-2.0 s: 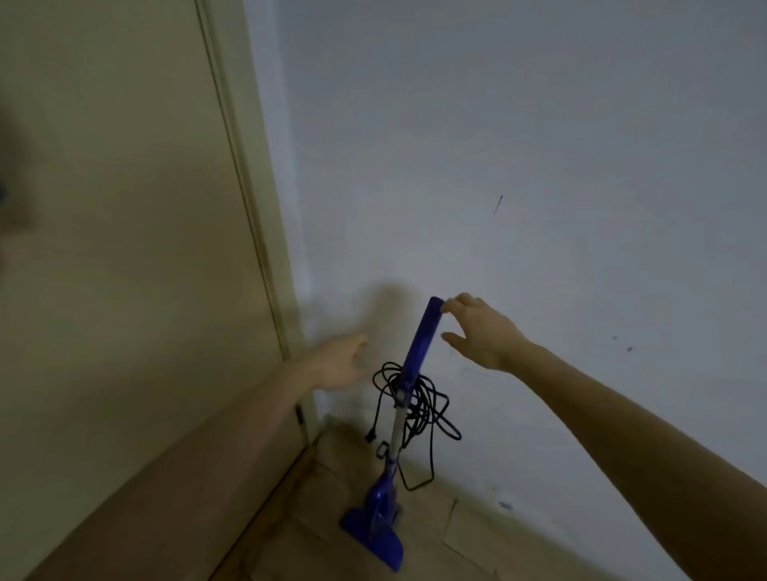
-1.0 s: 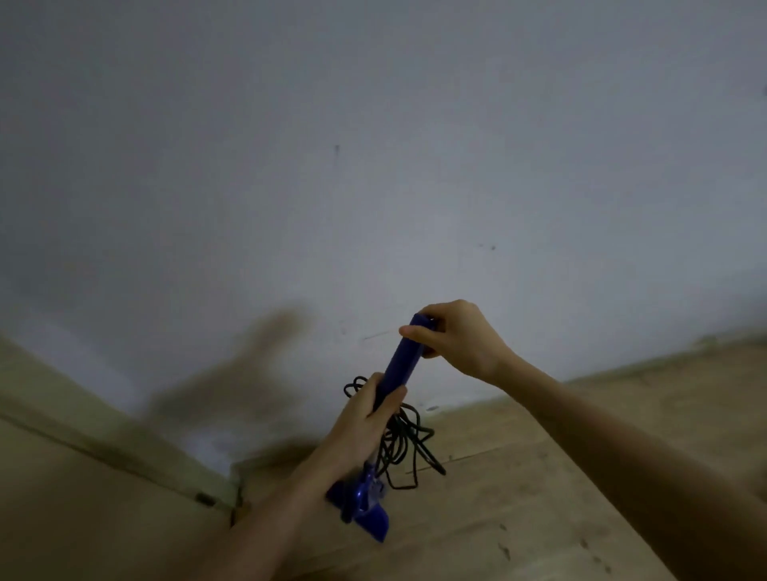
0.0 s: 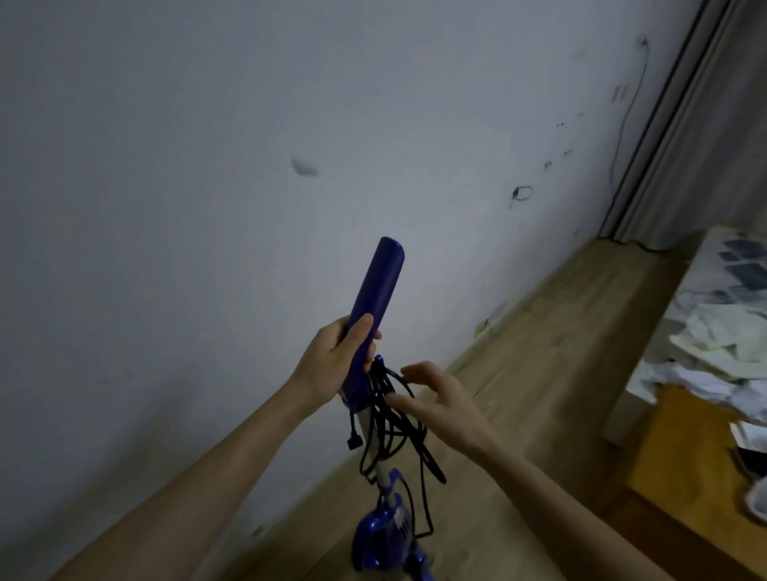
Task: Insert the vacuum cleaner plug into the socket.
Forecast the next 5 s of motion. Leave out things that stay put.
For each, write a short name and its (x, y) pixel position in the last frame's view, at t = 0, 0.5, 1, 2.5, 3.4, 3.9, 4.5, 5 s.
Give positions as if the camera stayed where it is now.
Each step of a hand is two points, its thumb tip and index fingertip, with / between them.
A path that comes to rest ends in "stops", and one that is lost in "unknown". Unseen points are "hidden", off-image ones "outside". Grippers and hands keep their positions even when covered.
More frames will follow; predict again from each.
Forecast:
blue stick vacuum cleaner: (369, 425) (473, 317) (530, 264) (536, 243) (517, 254) (404, 469) stops
black power cord with plug: (399, 425) (498, 321) (561, 258) (550, 240) (552, 252) (557, 261) (531, 262) (531, 265)
left hand: (369, 319)/(381, 335) (501, 232)/(504, 253) (558, 198)/(559, 194) (524, 199)/(520, 203) (508, 226)/(496, 226) (553, 240)/(552, 248) (543, 260)/(538, 251) (542, 267)/(541, 250)
right hand: (388, 395)/(396, 371) (489, 288)/(483, 289) (555, 235)/(548, 238) (532, 229)/(541, 231) (548, 244)/(550, 247) (554, 253)/(548, 256) (544, 246)/(546, 259) (535, 266)/(544, 279)

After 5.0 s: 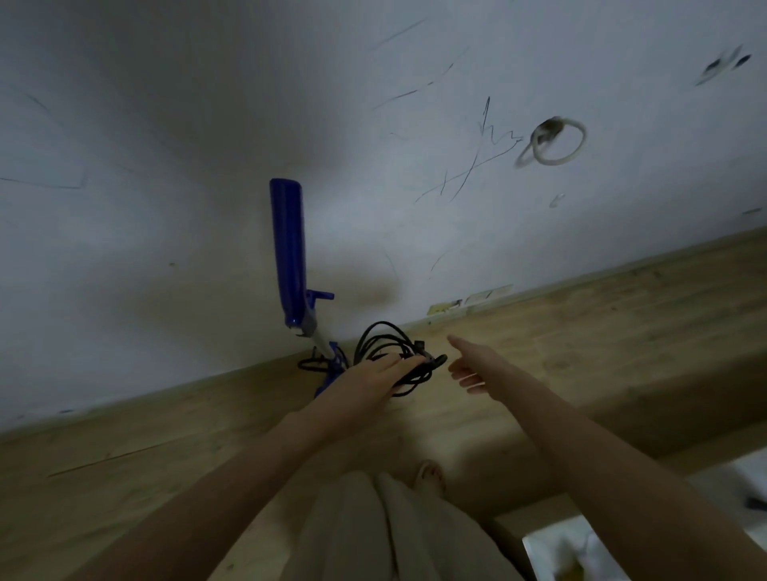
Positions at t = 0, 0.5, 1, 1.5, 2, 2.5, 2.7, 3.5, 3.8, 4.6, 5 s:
black power cord with plug: (393, 357) (402, 389) (463, 384) (460, 378) (446, 387) (444, 386) (446, 386) (445, 387) (443, 387) stops
left hand: (396, 384)/(427, 343) (402, 405)/(428, 380) (452, 383)/(453, 381) (434, 381)/(434, 388) (418, 377)/(419, 390) (414, 362)/(412, 365) (426, 343)/(423, 347) (432, 340)/(432, 341) (432, 333)/(430, 337) (431, 329)/(428, 331) (424, 341)/(426, 346)
right hand: (446, 338)/(448, 371) (463, 350)/(456, 349) (519, 318)/(511, 322) (529, 340)/(524, 347) (506, 372)/(497, 373) (483, 325)/(478, 326) (489, 317)/(487, 320) (488, 306)/(488, 309) (479, 300)/(481, 304) (478, 297)/(480, 299) (465, 348)/(467, 341)

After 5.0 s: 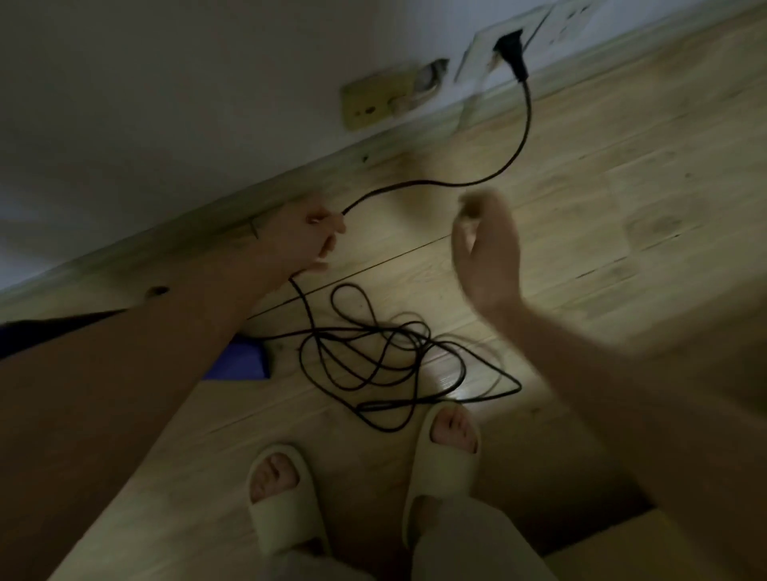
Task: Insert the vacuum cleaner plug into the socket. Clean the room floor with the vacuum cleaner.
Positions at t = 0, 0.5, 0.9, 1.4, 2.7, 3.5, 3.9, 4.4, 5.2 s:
blue stick vacuum cleaner: (120, 329) (120, 329) (120, 329) (120, 329) (120, 329) (120, 329) outside outside (47, 32)
black power cord with plug: (383, 353) (385, 365) (410, 353) (391, 371) (427, 371) hidden hidden hidden hidden
left hand: (338, 216)/(345, 229) (344, 219)/(356, 219) (347, 334)/(347, 312) (364, 373)/(359, 379) (220, 377)/(218, 354) unknown
right hand: (461, 223)/(466, 202) (395, 368)/(399, 375) (529, 325)/(550, 286) (399, 352)/(398, 346) (593, 402)/(592, 378) unknown

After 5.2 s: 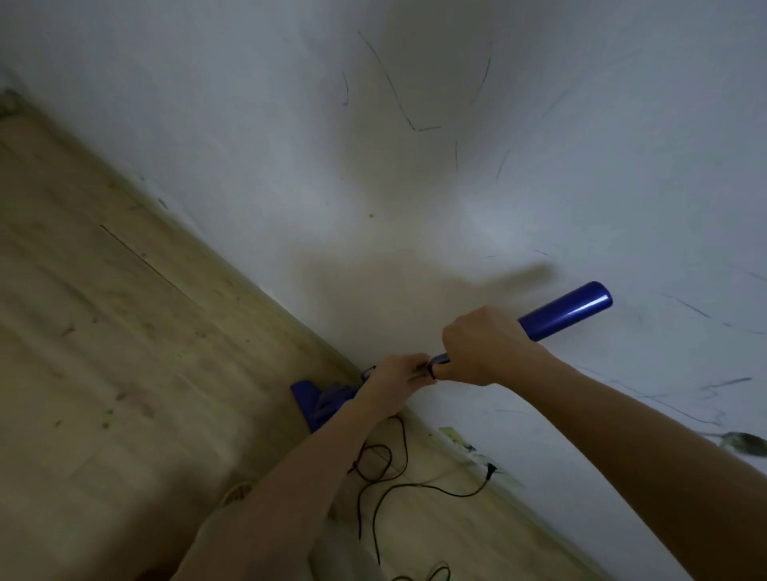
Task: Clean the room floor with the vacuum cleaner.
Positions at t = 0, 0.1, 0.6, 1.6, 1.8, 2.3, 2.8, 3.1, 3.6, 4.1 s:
blue stick vacuum cleaner: (425, 369) (422, 367) (415, 368) (363, 361) (268, 341) outside outside outside outside outside
left hand: (431, 375)/(427, 379) (428, 372)/(424, 375) (420, 375)/(420, 376) (355, 369)/(360, 360) (249, 347)/(249, 322) (1, 231)/(12, 240) outside outside outside outside
right hand: (433, 352)/(468, 350) (428, 349)/(463, 346) (422, 355)/(455, 345) (407, 376)/(422, 378) (322, 380)/(337, 364) (5, 288)/(27, 283) outside outside outside outside

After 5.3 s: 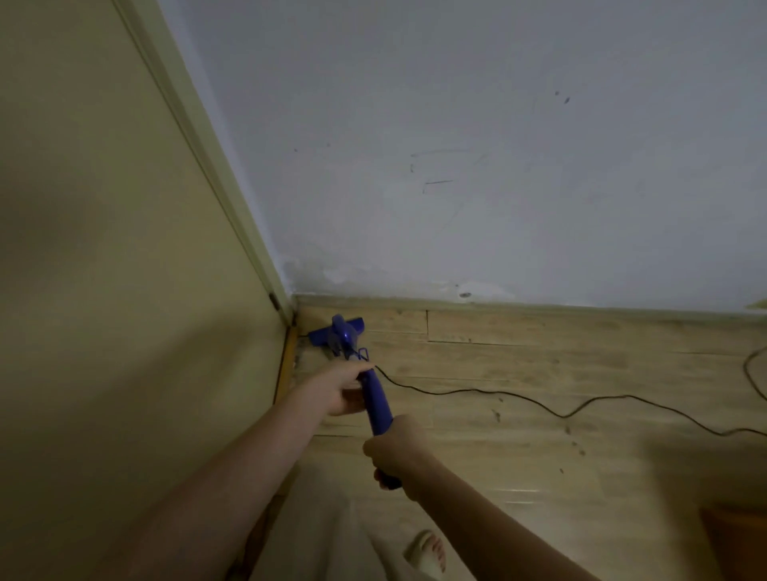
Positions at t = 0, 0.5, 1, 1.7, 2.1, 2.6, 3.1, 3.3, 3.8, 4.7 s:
blue stick vacuum cleaner: (363, 371) (330, 378) (273, 343) (234, 339) (247, 341) (249, 337) (266, 342) (266, 335) (270, 333) (262, 323)
left hand: (380, 368)/(374, 376) (352, 379)/(349, 377) (286, 361)/(288, 356) (246, 349)/(244, 347) (259, 352)/(260, 350) (265, 347)/(261, 347) (288, 346)/(287, 349) (293, 333)/(287, 345) (295, 328)/(289, 341) (280, 318)/(273, 329)
right hand: (366, 443)/(384, 425) (319, 441)/(332, 430) (226, 409)/(238, 402) (167, 401)/(184, 393) (193, 412)/(209, 401) (200, 406)/(210, 395) (233, 401)/(244, 401) (233, 372)/(236, 386) (252, 358)/(257, 364) (231, 341)/(230, 356)

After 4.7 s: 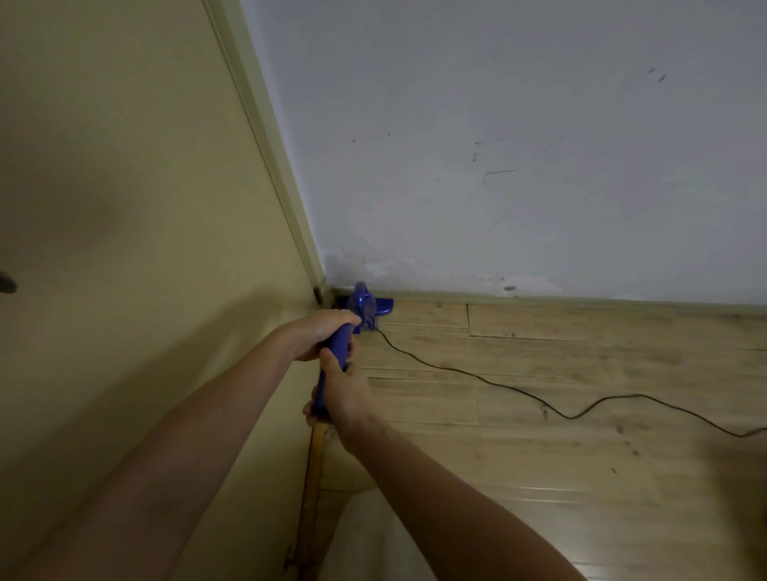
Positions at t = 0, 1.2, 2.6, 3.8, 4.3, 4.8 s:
blue stick vacuum cleaner: (349, 328) (450, 350) (494, 378) (504, 349) (496, 349) (513, 384)
left hand: (362, 322)/(356, 334) (468, 341)/(464, 349) (516, 370)/(514, 380) (522, 341)/(513, 351) (513, 347)/(505, 355) (527, 378)/(521, 388)
right hand: (325, 350)/(322, 365) (453, 374)/(446, 389) (516, 408)/(506, 427) (517, 369)/(506, 386) (502, 376)/(495, 385) (527, 409)/(519, 419)

